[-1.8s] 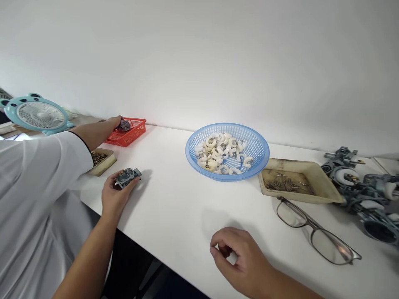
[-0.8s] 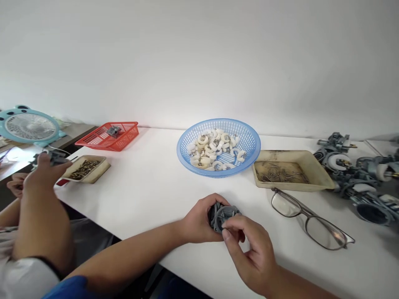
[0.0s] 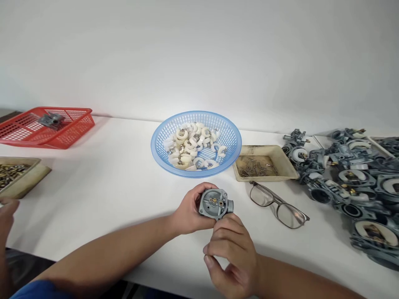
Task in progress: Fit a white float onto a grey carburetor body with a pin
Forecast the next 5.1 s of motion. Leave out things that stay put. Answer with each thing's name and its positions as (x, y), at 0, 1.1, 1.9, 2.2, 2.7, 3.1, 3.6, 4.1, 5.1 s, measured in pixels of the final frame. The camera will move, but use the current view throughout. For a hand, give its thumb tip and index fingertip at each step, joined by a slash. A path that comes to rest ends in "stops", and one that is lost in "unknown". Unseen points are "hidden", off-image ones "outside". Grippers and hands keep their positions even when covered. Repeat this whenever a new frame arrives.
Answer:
grey carburetor body: (215, 204) (220, 234) (220, 232) (220, 233) (218, 234) (220, 236) (219, 230) (221, 242) (224, 238)
white horseshoe-shaped float: hidden hidden (207, 155) (212, 149) (221, 148) (254, 217) (249, 224) (244, 214) (237, 210)
left hand: (219, 230)/(217, 194) (223, 279)/(228, 223) (228, 270)/(227, 220) (227, 277)/(228, 221) (224, 283)/(226, 220) (223, 268)/(231, 221) (224, 258)/(227, 218) (229, 278)/(226, 232) (226, 275)/(228, 215)
right hand: (212, 255)/(206, 258) (182, 163)/(183, 157) (203, 157)/(212, 150) (201, 142)/(219, 152) (225, 139)/(221, 153) (255, 234)/(251, 221) (246, 242)/(247, 226) (244, 230)/(243, 209) (236, 224)/(234, 197)

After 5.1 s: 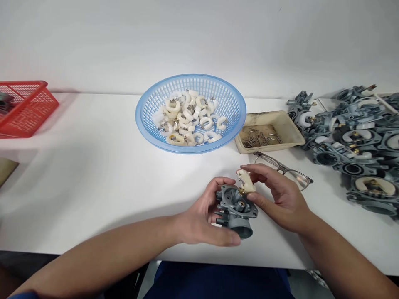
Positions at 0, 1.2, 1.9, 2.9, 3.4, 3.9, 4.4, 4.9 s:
grey carburetor body: (236, 211) (226, 207) (236, 215) (225, 206) (226, 210) (230, 210) (224, 196) (236, 207)
white horseshoe-shaped float: (246, 181) (248, 202) (268, 184) (239, 202) (238, 204) (239, 200) (228, 181) (236, 190)
left hand: (244, 246)/(236, 187) (222, 214)/(240, 193) (230, 234)/(244, 195) (218, 218)/(237, 189) (222, 223)/(241, 186) (236, 234)/(243, 188) (228, 221)/(226, 176) (236, 226)/(233, 186)
right hand: (245, 194)/(243, 169) (248, 221)/(243, 187) (275, 178)/(255, 172) (246, 190)/(234, 189) (241, 220)/(230, 188) unknown

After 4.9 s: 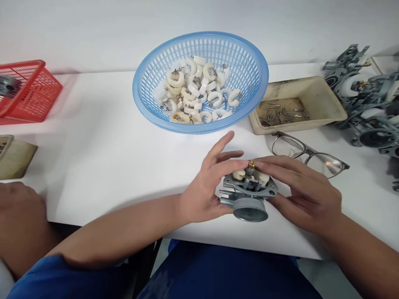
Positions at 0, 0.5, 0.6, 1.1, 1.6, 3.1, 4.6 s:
grey carburetor body: (249, 194) (247, 206) (246, 205) (246, 192) (247, 189) (238, 191) (234, 193)
white horseshoe-shaped float: (251, 175) (248, 183) (246, 183) (246, 171) (247, 170) (240, 173) (237, 174)
left hand: (248, 214)/(247, 170) (246, 222)/(237, 193) (247, 221)/(238, 192) (248, 211)/(248, 179) (247, 205)/(251, 177) (249, 219)/(239, 169) (251, 220)/(236, 167)
right hand: (260, 188)/(255, 164) (258, 196)/(258, 171) (258, 196)/(256, 170) (260, 195)/(253, 157) (265, 194)/(251, 156) (255, 190)/(246, 163) (253, 188)/(246, 164)

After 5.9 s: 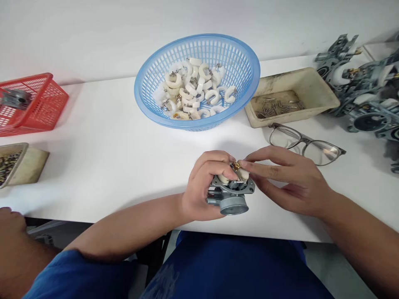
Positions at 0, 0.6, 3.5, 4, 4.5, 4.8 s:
grey carburetor body: (232, 192) (225, 187) (224, 187) (225, 191) (223, 193) (222, 194)
left hand: (252, 210)/(236, 179) (252, 203)/(230, 172) (247, 202)/(232, 176) (247, 199)/(235, 181) (242, 198)/(231, 181) (238, 200)/(231, 185)
right hand: (259, 175)/(238, 168) (319, 130)/(342, 82) (253, 182)/(243, 181) (250, 186)/(249, 179) (238, 187)/(249, 185) (239, 181)/(250, 191)

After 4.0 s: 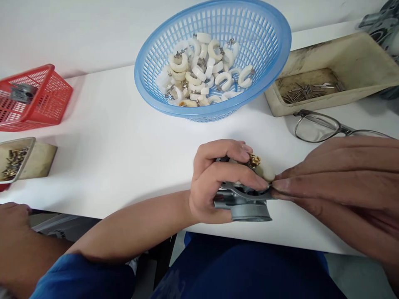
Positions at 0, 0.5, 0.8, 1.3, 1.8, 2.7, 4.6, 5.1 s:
grey carburetor body: (248, 196) (245, 199) (245, 201) (246, 199) (248, 202) (251, 209) (249, 215) (250, 207)
white horseshoe-shaped float: (260, 171) (258, 170) (259, 173) (257, 173) (255, 178) (256, 185) (257, 188) (257, 182)
thin metal pin: (271, 184) (273, 185) (274, 187) (275, 189) (275, 190) (274, 197) (267, 212) (267, 202)
left hand: (281, 209)/(262, 184) (274, 207)/(258, 184) (270, 211)/(258, 189) (268, 214)/(244, 188) (283, 227)/(238, 200) (278, 215)/(246, 197) unknown
right hand: (284, 191)/(285, 182) (267, 192)/(284, 189) (271, 184)/(284, 198) unknown

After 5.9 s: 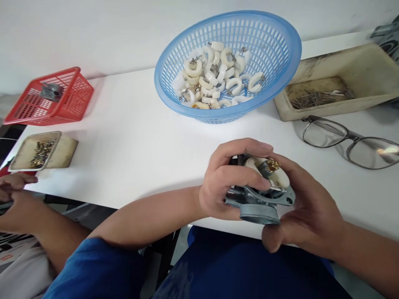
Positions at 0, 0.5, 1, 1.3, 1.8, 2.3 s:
grey carburetor body: (259, 195) (256, 179) (257, 173) (256, 169) (254, 170) (270, 157)
white horseshoe-shaped float: (267, 174) (263, 160) (262, 155) (261, 153) (261, 153) (277, 141)
left hand: (281, 217)/(260, 189) (288, 201)/(256, 166) (288, 194)/(257, 161) (275, 183)/(255, 158) (265, 177)/(258, 158) (265, 180)/(263, 141)
right hand: (256, 251)/(260, 151) (248, 219)/(251, 158) (248, 196)/(247, 145) (248, 196)/(248, 148) (248, 190)/(248, 151) (267, 170)/(269, 130)

